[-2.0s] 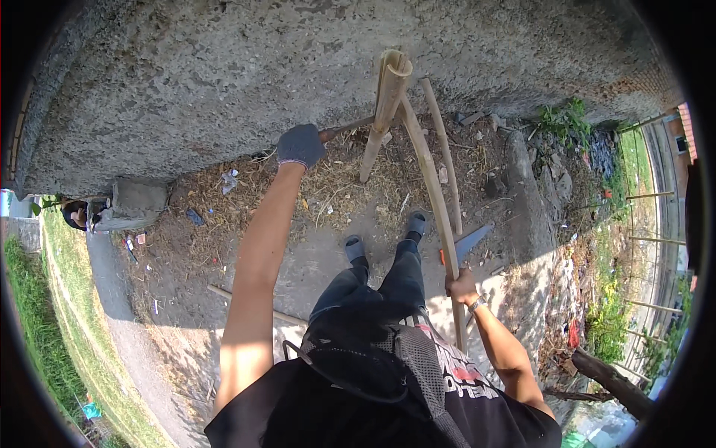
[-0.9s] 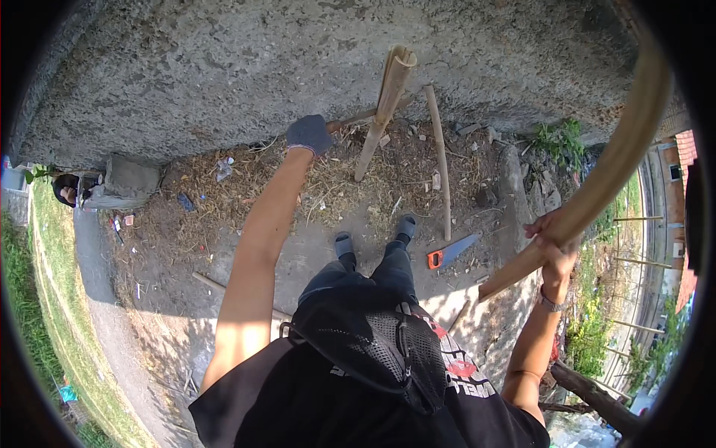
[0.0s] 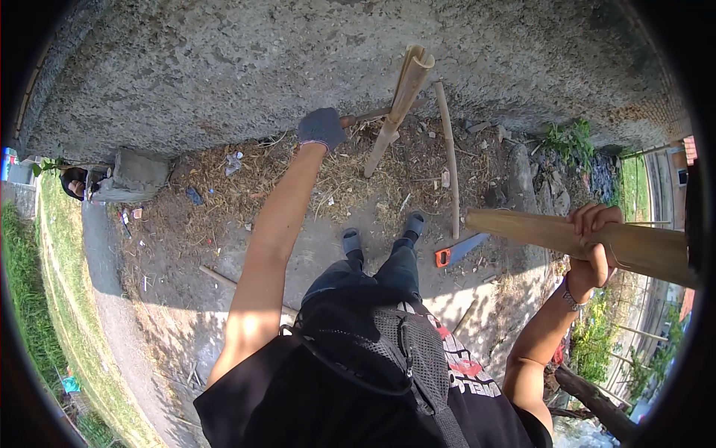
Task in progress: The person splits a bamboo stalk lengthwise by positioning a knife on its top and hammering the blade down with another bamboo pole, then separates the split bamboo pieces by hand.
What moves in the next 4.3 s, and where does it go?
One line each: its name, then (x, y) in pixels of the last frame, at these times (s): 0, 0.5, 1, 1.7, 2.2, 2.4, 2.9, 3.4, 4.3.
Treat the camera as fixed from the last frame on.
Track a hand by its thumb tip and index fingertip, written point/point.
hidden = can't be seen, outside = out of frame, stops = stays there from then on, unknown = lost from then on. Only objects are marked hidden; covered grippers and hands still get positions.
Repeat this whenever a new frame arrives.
partly split thick bamboo stalk: (398, 112) (405, 124) (402, 120) (415, 111) (405, 100) (395, 101) (393, 108) (380, 120) (389, 157)
machete with wooden handle: (371, 114) (376, 124) (371, 124) (376, 123) (378, 110) (374, 110) (383, 120) (373, 120) (385, 156)
narrow split bamboo strip: (576, 237) (454, 165) (441, 185) (433, 186) (537, 242) (499, 263) (425, 218) (437, 217) (437, 217)
left hand: (347, 123)/(332, 125) (363, 127)/(341, 129) (364, 121)/(346, 123) (366, 127)/(348, 128) (350, 120)/(335, 121) (346, 125)/(332, 124) (356, 140)/(342, 138) (351, 154)/(340, 153) (368, 208)/(367, 213)
right hand: (582, 239)/(587, 222) (467, 270)/(467, 265) (448, 262)/(452, 263) (443, 272)/(447, 272) (482, 291)/(487, 294) (481, 300)/(485, 304) (468, 276)/(477, 273) (573, 246)/(589, 234) (452, 335)/(457, 335)

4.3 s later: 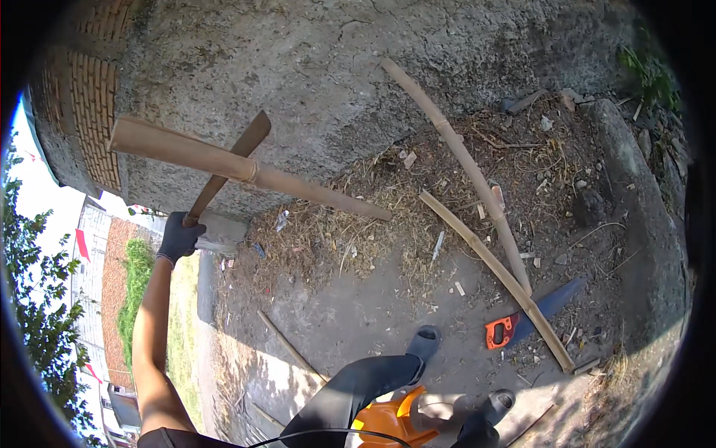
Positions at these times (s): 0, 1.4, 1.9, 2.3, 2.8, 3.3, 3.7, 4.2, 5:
partly split thick bamboo stalk: (246, 170) (260, 119) (258, 118) (255, 116) (248, 107) (242, 121) (247, 123) (247, 126) (253, 141)
machete with wooden handle: (226, 170) (246, 143) (236, 156) (232, 157) (232, 144) (229, 151) (233, 152) (232, 154) (240, 180)
long round bamboo pole: hidden hidden hidden outside (338, 19) hidden hidden (210, 92) (253, 268)
left hand: (202, 225)/(194, 228) (218, 170)/(218, 177) (221, 170)/(221, 178) (217, 168)/(219, 178) (219, 157)/(222, 164) (219, 167)/(222, 170) (220, 169)/(222, 175) (219, 172)/(221, 172) (228, 189)/(231, 199)

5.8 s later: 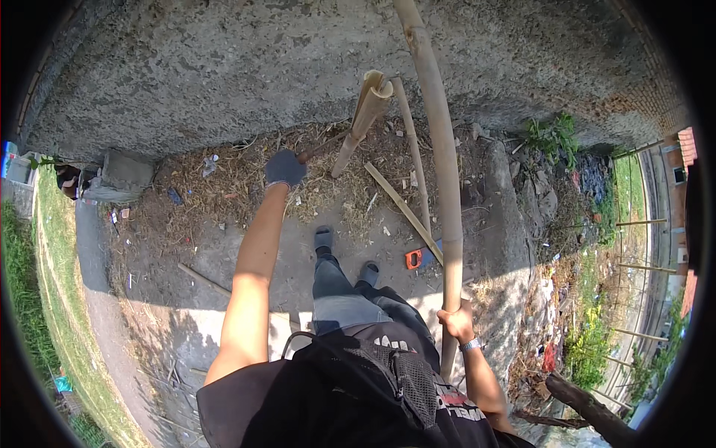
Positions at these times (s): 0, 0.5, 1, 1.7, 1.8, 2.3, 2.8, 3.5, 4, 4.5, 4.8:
partly split thick bamboo stalk: (362, 123) (365, 119) (367, 113) (369, 110) (371, 110) (382, 102) (366, 111) (342, 107) (326, 101) stops
machete with wooden handle: (327, 143) (331, 136) (336, 128) (341, 115) (343, 115) (350, 122) (339, 123) (322, 116) (310, 111) stops
long round bamboo pole: (449, 185) (545, 205) (607, 242) (593, 218) (587, 272) (415, 205) (581, 293) (486, 232) (430, 202) (453, 307) (492, 245)
left hand: (307, 156)/(293, 159) (311, 149)/(297, 151) (312, 142)/(299, 146) (318, 126)/(303, 127) (321, 125)/(303, 127) (329, 126)/(311, 131) (323, 128)/(303, 136) (303, 135)/(287, 144) (283, 136)/(270, 145) (283, 141)/(271, 143) (286, 143)/(272, 147)
right hand: (440, 309)/(444, 310) (501, 288)/(505, 283) (657, 266)/(665, 250) (547, 280)/(546, 271) (588, 285)/(572, 265) (446, 292)/(446, 309) (494, 329)/(510, 310) unknown

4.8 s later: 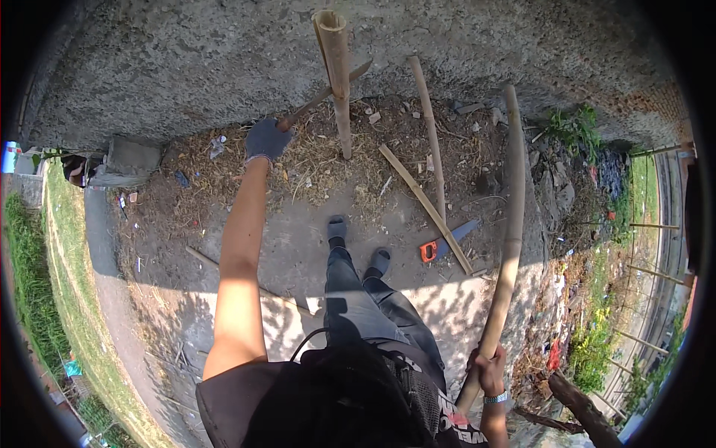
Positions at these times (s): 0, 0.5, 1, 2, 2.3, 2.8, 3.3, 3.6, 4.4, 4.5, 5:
partly split thick bamboo stalk: (339, 84) (342, 86) (331, 96) (365, 100) (356, 99) (346, 102) (307, 124) (326, 159) (377, 130) (358, 97) (352, 85)
machete with wooden handle: (319, 97) (323, 99) (301, 115) (332, 122) (325, 121) (318, 131) (313, 168) (353, 204) (403, 180) (431, 114) (405, 126)
long round bamboo pole: (511, 246) (606, 310) (405, 219) (588, 346) (435, 191) (507, 207) (495, 249) (494, 276) (491, 220) stops
left hand: (290, 126)/(276, 130) (291, 126)/(279, 132) (273, 129)/(265, 130) (312, 136)/(300, 144) (312, 131)/(298, 142) (299, 148)/(288, 151) (333, 204)/(322, 211) (380, 229)/(366, 230) (409, 86)/(378, 67) unknown
right hand: (476, 353)/(481, 343) (626, 318)/(647, 307) (427, 321)/(431, 314) (604, 366)/(625, 351) (462, 326)/(471, 322) (486, 335)/(494, 330) (472, 326)/(479, 323) (479, 281)/(494, 275) (418, 209)/(429, 211) (463, 181)/(476, 171) (433, 174)/(444, 170)

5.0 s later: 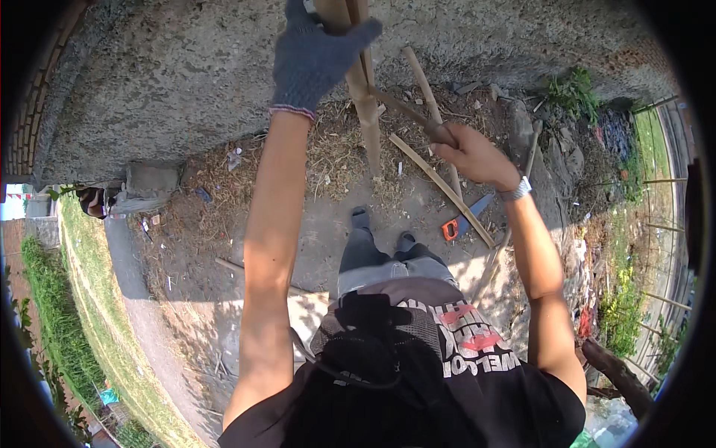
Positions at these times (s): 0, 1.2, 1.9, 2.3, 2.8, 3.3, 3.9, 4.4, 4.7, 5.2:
partly split thick bamboo stalk: (360, 84) (322, 31) (394, 113) (377, 118) (379, 136) (397, 154) (376, 113) (354, 68) (422, 121) (408, 140)
machete with wooden handle: (407, 111) (386, 60) (407, 154) (402, 170) (396, 183) (407, 202) (404, 168) (414, 72) (430, 144) (408, 188)
left hand: (391, 32)/(321, 8) outside (375, 107)/(335, 65) (389, 103)/(384, 94) (390, 131)/(383, 115) (406, 150)/(404, 131) (398, 97)/(383, 79) outside (316, 198)/(278, 171) (404, 141)/(378, 92)
right hand: (437, 146)/(446, 142) (448, 92)/(455, 101) (411, 169)/(417, 178) (411, 188)/(422, 196) (398, 204)/(409, 211) (406, 214)/(415, 224) (411, 184)/(424, 188) (491, 130)/(488, 102) (427, 182)/(435, 179) (403, 217)/(413, 208)

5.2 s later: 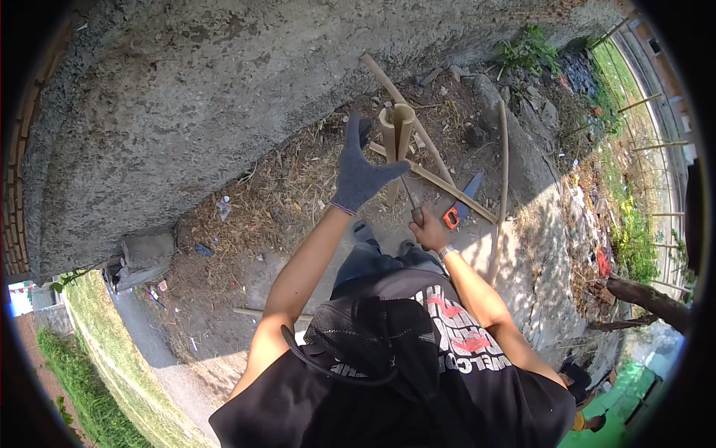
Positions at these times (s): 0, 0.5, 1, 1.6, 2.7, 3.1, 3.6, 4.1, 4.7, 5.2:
partly split thick bamboo stalk: (396, 146) (390, 110) (336, 107) (402, 136) (422, 185) (394, 149) (409, 161) (436, 187) (362, 126) (329, 115)
machete with wooden handle: (408, 193) (426, 134) (408, 91) (416, 163) (436, 210) (410, 188) (422, 196) (434, 206) (389, 181) (397, 128)
left hand: (401, 155)/(362, 112) outside unknown
right hand: (410, 222)/(418, 210) (454, 165)/(462, 180) (458, 153)/(469, 165) (420, 177)/(420, 191) (443, 225)/(444, 232) (417, 201)/(421, 213) (431, 205)/(439, 223) (438, 209)/(450, 221) (393, 197)/(405, 209) (457, 189)/(456, 179)

